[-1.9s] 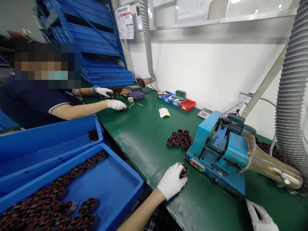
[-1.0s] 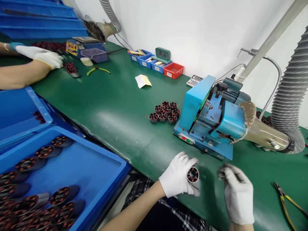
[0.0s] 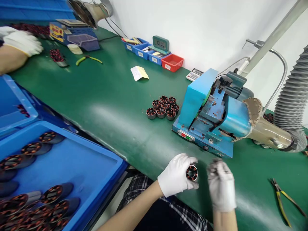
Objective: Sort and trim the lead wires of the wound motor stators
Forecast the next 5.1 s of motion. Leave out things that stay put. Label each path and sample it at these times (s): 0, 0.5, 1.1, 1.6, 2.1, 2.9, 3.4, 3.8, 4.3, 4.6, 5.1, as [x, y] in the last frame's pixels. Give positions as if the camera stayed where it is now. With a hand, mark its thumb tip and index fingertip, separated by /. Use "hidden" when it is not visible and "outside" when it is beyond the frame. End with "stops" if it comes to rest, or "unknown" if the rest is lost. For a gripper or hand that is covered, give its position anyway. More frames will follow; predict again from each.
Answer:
copper-wound motor stator: [192, 173] [192, 173] [192, 174] [192, 174] [191, 172] [188, 172] [185, 172] [187, 172] [191, 173] stops
left hand: [196, 186]/[196, 162] [195, 184]/[197, 162] [194, 186]/[199, 162] [198, 186]/[197, 170] [197, 185]/[198, 157] [198, 204]/[208, 175] [191, 182]/[194, 164] [194, 192]/[199, 158] [189, 175]/[191, 175] [190, 175]/[192, 177] [188, 176]/[191, 178]
right hand: [218, 161]/[215, 161] [195, 178]/[197, 184] [194, 178]/[194, 170] [202, 170]/[200, 172] [198, 180]/[196, 181] [205, 176]/[200, 166] [213, 179]/[207, 176] [191, 179]/[188, 163] [193, 171]/[194, 183] [209, 168]/[206, 170] [211, 176]/[211, 176]

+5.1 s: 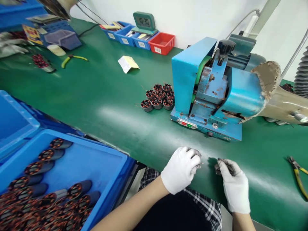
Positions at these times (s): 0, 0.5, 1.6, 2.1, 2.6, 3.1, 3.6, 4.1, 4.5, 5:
copper-wound motor stator: [197, 162] [197, 163] [195, 178] [198, 175] [193, 178] [191, 164] [192, 165] [201, 164] [201, 166] [201, 167]
yellow-handled cutting pliers: [298, 170] [298, 170] [298, 170] [298, 170] [298, 170] [298, 170] [298, 170] [303, 171] [215, 181] [209, 180]
left hand: [194, 165]/[197, 167] [194, 165]/[199, 163] [203, 183]/[208, 166] [203, 183]/[212, 169] [199, 188]/[205, 186] [195, 170]/[197, 160] [198, 174]/[199, 158] [199, 166]/[202, 167] stops
right hand: [219, 162]/[219, 161] [204, 166]/[198, 164] [213, 167]/[210, 175] [215, 172]/[212, 179] [211, 170]/[205, 172] [199, 162]/[197, 167] unknown

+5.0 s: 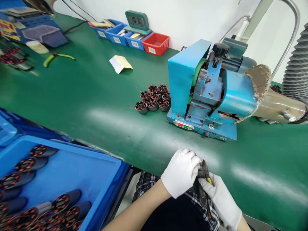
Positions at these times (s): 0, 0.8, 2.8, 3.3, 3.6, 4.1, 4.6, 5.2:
copper-wound motor stator: [199, 168] [188, 159] hidden hidden hidden hidden hidden hidden
copper-wound motor stator: [141, 107] [141, 107] [141, 107] [141, 107] [151, 123] [195, 162] stops
yellow-handled cutting pliers: [207, 180] [281, 143] [280, 168] stops
left hand: [196, 166]/[198, 166] [193, 157]/[198, 150] unknown
right hand: [196, 177]/[195, 177] [284, 133]/[272, 133] [249, 126]/[252, 121] unknown

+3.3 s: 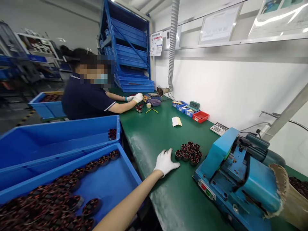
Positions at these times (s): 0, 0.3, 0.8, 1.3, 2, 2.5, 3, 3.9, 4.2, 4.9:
copper-wound motor stator: [179, 155] [180, 172] outside outside outside outside outside outside outside outside
left hand: [180, 165]/[173, 150] [182, 183]/[183, 169] outside/[219, 217] outside/[218, 219] outside/[217, 226] outside outside outside/[211, 206] outside outside

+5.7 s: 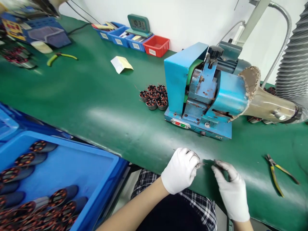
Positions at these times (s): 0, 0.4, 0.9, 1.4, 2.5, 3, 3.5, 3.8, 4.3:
copper-wound motor stator: [197, 164] [190, 163] [192, 167] [195, 167] [191, 169] [188, 164] [199, 164] [200, 164] [200, 167]
yellow-handled cutting pliers: [274, 167] [274, 167] [274, 167] [274, 167] [274, 167] [274, 167] [240, 175] [221, 180] [209, 180]
left hand: [195, 166]/[197, 165] [196, 172]/[199, 155] [203, 181]/[203, 169] [198, 187]/[209, 189] [189, 172]/[198, 163] [191, 177]/[195, 159] [197, 167]/[200, 166] stops
right hand: [215, 168]/[216, 164] [201, 164]/[197, 165] [208, 165]/[204, 170] [212, 166]/[205, 167] [198, 164]/[196, 173] [237, 160]/[228, 160] unknown

